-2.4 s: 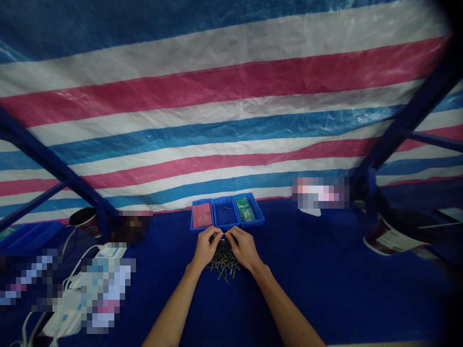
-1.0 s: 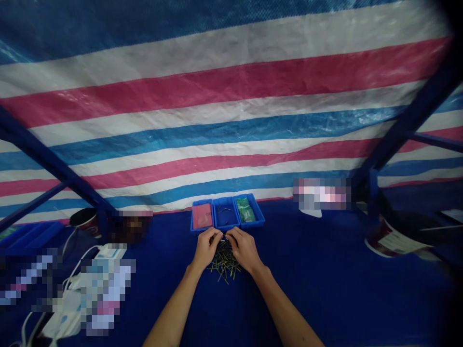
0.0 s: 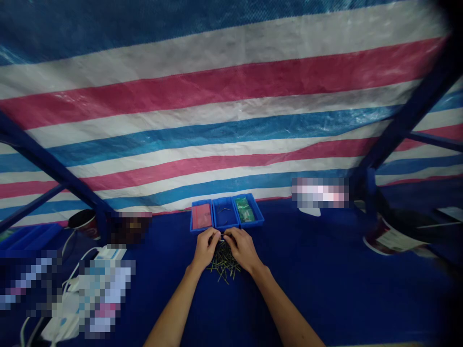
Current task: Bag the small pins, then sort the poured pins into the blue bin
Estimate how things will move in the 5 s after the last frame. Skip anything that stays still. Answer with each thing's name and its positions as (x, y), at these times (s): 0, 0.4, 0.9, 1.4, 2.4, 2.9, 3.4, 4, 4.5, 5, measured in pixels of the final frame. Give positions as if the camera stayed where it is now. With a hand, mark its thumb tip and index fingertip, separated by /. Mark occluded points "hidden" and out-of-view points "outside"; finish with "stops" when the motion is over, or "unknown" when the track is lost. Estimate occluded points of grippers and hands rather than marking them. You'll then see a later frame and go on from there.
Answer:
small clear plastic bag: (222, 239) (223, 239) (224, 239) (209, 235) (211, 235) (212, 236) (213, 235) (213, 235) (220, 236) (225, 238)
small metal pin: hidden hidden hidden hidden hidden hidden (242, 245) (246, 244) (238, 231) (226, 236)
left hand: (220, 233)/(221, 242) (221, 233)/(221, 241) (221, 234)/(221, 242) (210, 230)/(211, 240) (209, 229)/(211, 238) (211, 230)/(214, 237) (211, 230)/(214, 236) (211, 229)/(214, 236) (218, 233)/(221, 231) (223, 237)/(226, 240)
right hand: (227, 235)/(225, 239) (227, 235)/(225, 237) (228, 232)/(230, 243) (233, 225)/(230, 228) (244, 242)/(242, 244) (243, 243)/(239, 243) (244, 243)/(244, 248) (249, 243)/(247, 247) (241, 231)/(238, 234) (230, 235)/(227, 238)

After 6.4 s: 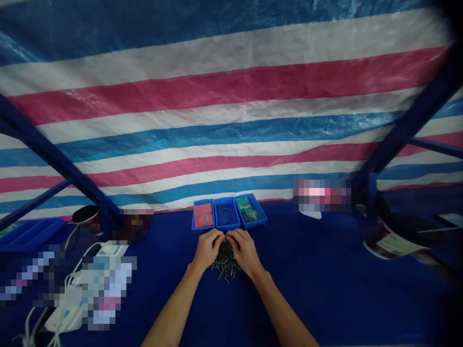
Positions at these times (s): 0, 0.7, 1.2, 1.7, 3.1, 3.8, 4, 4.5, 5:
right hand: (231, 236)/(225, 237) (231, 235)/(227, 239) (230, 235)/(225, 238) (230, 236)/(225, 238) (230, 236)/(226, 236) (230, 235)/(231, 247) (230, 236)/(225, 237) (231, 235)/(232, 247) (230, 236)/(229, 246)

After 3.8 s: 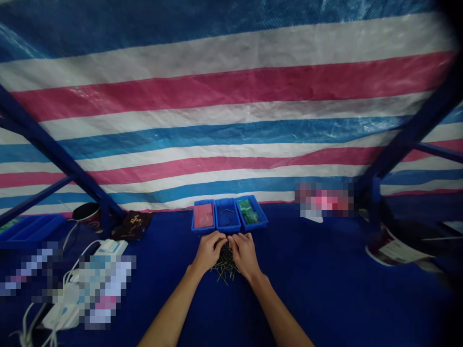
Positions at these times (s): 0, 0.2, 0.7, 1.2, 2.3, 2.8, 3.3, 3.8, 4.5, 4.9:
small clear plastic bag: (227, 240) (224, 240) (227, 240) (226, 240) (227, 240) (220, 240) (217, 239) (217, 239) (218, 239) (229, 241)
small metal pin: hidden hidden hidden hidden hidden hidden hidden (243, 266) (243, 258) (230, 240)
left hand: (225, 238)/(227, 243) (223, 236)/(224, 242) (225, 238)/(226, 245) (223, 237)/(224, 243) (224, 237)/(226, 241) (219, 234)/(220, 239) (216, 232)/(218, 235) (217, 232)/(218, 236) (219, 233)/(220, 238) (226, 241)/(229, 239)
right hand: (230, 237)/(231, 248) (230, 238)/(225, 239) (231, 236)/(232, 248) (230, 238)/(229, 248) (233, 235)/(234, 248) (243, 232)/(239, 233) (244, 217)/(240, 213) (246, 265)/(245, 267) (246, 258)/(244, 263) (234, 239)/(231, 243)

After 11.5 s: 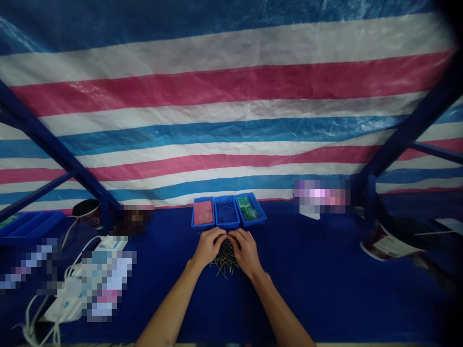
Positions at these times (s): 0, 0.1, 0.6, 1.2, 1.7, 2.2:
right hand: (231, 236)/(226, 236) (232, 236)/(226, 238) (234, 233)/(234, 245) (235, 234)/(230, 238) (232, 237)/(224, 237) (232, 235)/(230, 242)

